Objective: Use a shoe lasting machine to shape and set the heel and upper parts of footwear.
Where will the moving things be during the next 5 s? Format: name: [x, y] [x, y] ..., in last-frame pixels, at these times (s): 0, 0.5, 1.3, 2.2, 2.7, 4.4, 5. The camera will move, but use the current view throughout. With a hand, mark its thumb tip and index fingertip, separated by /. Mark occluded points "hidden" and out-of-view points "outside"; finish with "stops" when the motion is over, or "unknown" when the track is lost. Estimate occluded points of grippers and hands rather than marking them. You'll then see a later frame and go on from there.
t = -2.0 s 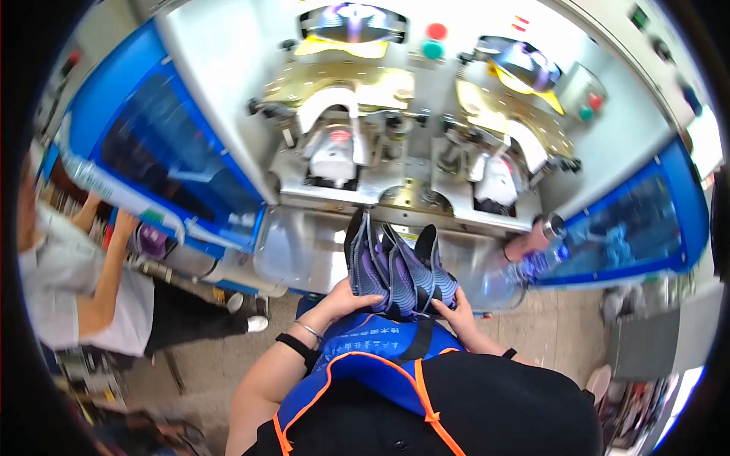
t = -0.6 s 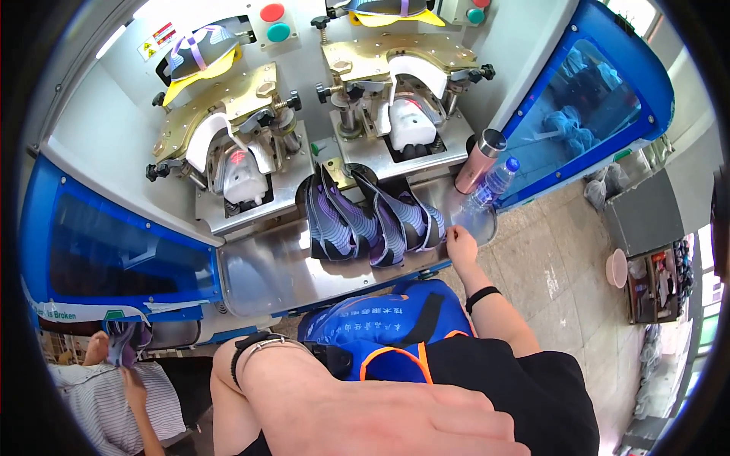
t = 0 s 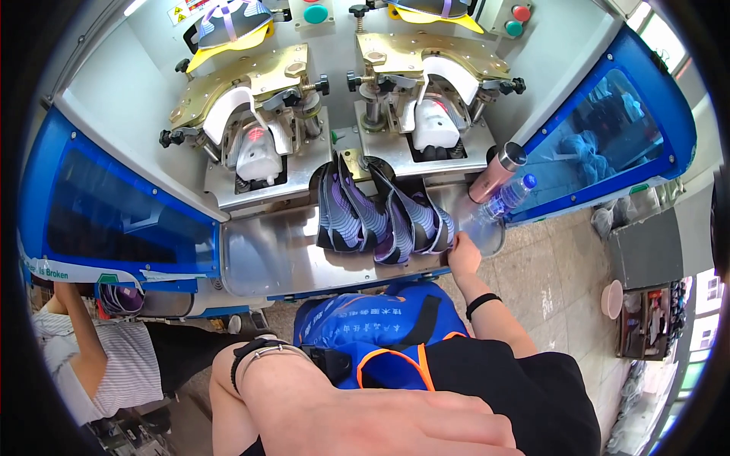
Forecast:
purple and black shoe upper: [232, 23] [232, 23] [232, 23] [232, 23] [232, 23] [247, 170] [250, 172]
left hand: outside outside outside [316, 300]/[297, 269] [300, 301]/[294, 276] [232, 197]/[254, 200] [235, 198]/[258, 200]
right hand: [455, 239]/[456, 239] [453, 241]/[457, 238] [466, 231]/[465, 237] [342, 301]/[343, 296] [302, 30]/outside [236, 204]/[246, 172] [240, 204]/[254, 180]

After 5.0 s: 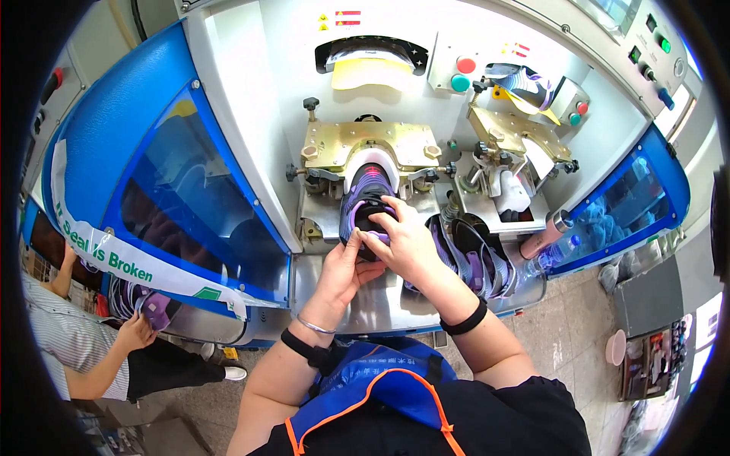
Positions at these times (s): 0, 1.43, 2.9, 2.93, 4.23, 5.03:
purple and black shoe upper: [521, 84] [521, 84] [521, 84] [521, 84] [529, 209] [536, 200]
purple and black shoe upper: hidden [533, 262] [373, 60] stops
left hand: [354, 230]/[370, 237] [333, 250]/[351, 254] [344, 256]/[357, 257] [342, 257]/[356, 256] [517, 239]/[519, 243] [519, 227]/[524, 233]
right hand: [364, 237]/[377, 216] [519, 302]/[536, 298] [493, 89]/[503, 77] [509, 82]/[520, 72] [540, 240]/[548, 218] [530, 218]/[531, 196]

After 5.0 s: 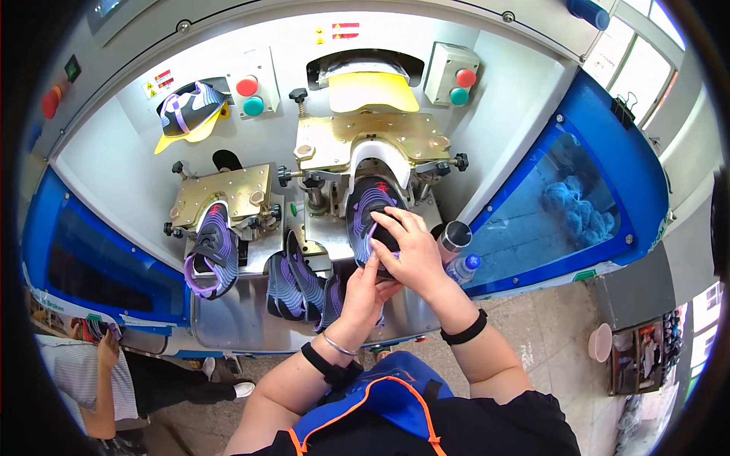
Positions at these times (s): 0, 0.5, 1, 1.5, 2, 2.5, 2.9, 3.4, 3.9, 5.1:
purple and black shoe upper: hidden hidden hidden hidden [363, 296] [339, 329] [397, 109] [376, 72] stops
left hand: [372, 252]/[390, 257] [367, 252]/[384, 257] [370, 259]/[386, 266] [367, 263]/[385, 269] [341, 308]/[338, 308] [341, 331]/[327, 321] [318, 327]/[305, 320] [295, 355]/[286, 352] [321, 355]/[313, 351] [315, 291]/[282, 283]
right hand: [377, 243]/[379, 215] [375, 241]/[378, 216] [375, 249]/[379, 224] [372, 253]/[376, 228] [390, 326]/[391, 307] [408, 364]/[404, 354] [401, 139]/[414, 118] [426, 88]/[461, 83] [382, 242]/[371, 247] [341, 337]/[338, 321]

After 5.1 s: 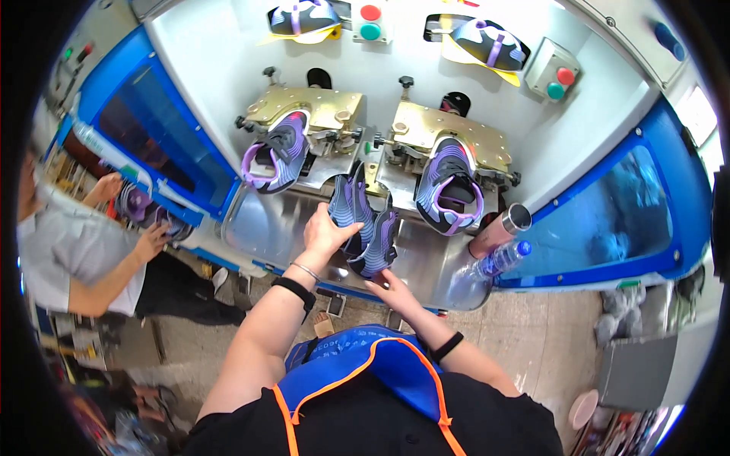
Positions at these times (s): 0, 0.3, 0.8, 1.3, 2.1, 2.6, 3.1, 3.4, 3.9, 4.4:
stack of purple and black shoe uppers: [363, 222] [336, 234] [333, 240] [346, 234] stops
left hand: [360, 228]/[330, 210] [338, 246]/[336, 239] [332, 224]/[328, 225] [340, 261]/[326, 246] [318, 235]/[307, 223] [217, 238]/[211, 233] [294, 272]/[284, 240] [292, 272]/[282, 240] unknown
right hand: [367, 281]/[369, 267] [375, 269]/[374, 261] [374, 273]/[373, 265] [377, 272]/[382, 269] [434, 259]/[426, 261] [428, 267]/[427, 268] [440, 273]/[439, 278] stops

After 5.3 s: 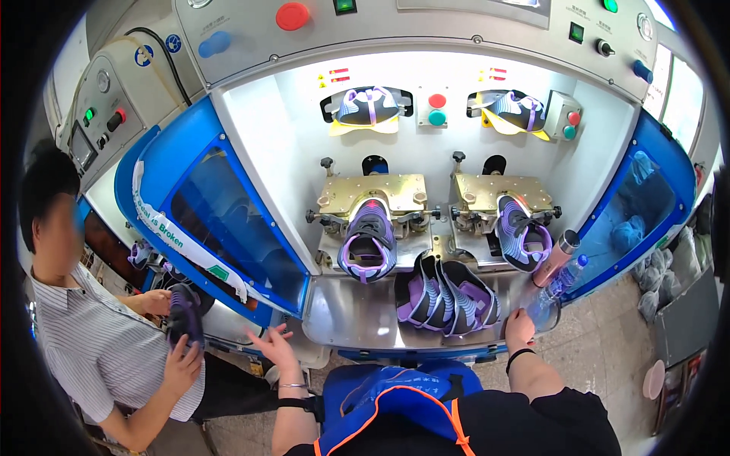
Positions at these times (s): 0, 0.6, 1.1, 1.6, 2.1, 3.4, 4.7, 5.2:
purple and black shoe upper: [368, 241] [368, 241] [369, 236] [403, 276] [245, 347] [119, 321] stops
left hand: [269, 330]/[245, 329] [360, 339]/[343, 321] [377, 270]/[357, 260] [367, 325]/[371, 308] [281, 377]/[271, 377] [278, 392]/[246, 391] [303, 382]/[290, 381] [303, 383]/[291, 382]

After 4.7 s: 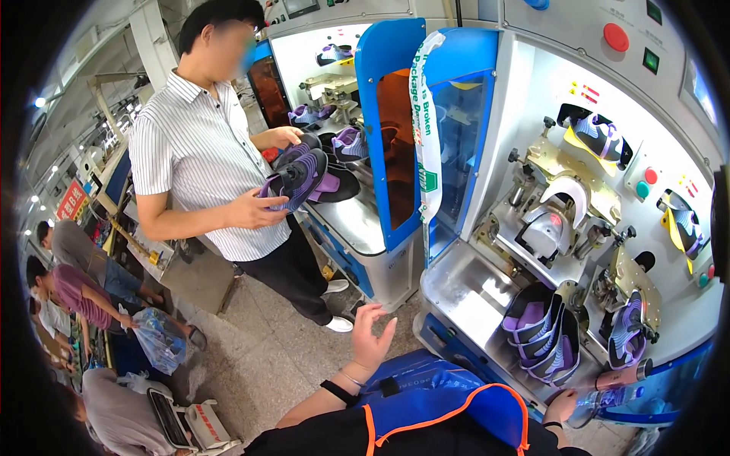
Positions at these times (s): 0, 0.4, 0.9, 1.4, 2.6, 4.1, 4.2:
purple and black shoe upper: [628, 333] [628, 333] [628, 333] [628, 333] [591, 394] [555, 354] [555, 354]
left hand: [395, 322]/[384, 313] [393, 322]/[383, 314] [391, 322]/[382, 314] [399, 317]/[390, 309] [456, 330]/[458, 317] [485, 371]/[486, 333] [485, 371]/[486, 333]
right hand: [573, 388]/[569, 393] [574, 388]/[571, 393] [573, 388]/[570, 393] [574, 388]/[570, 393] [554, 391]/[555, 392] [573, 368]/[583, 331] [568, 364]/[577, 327]

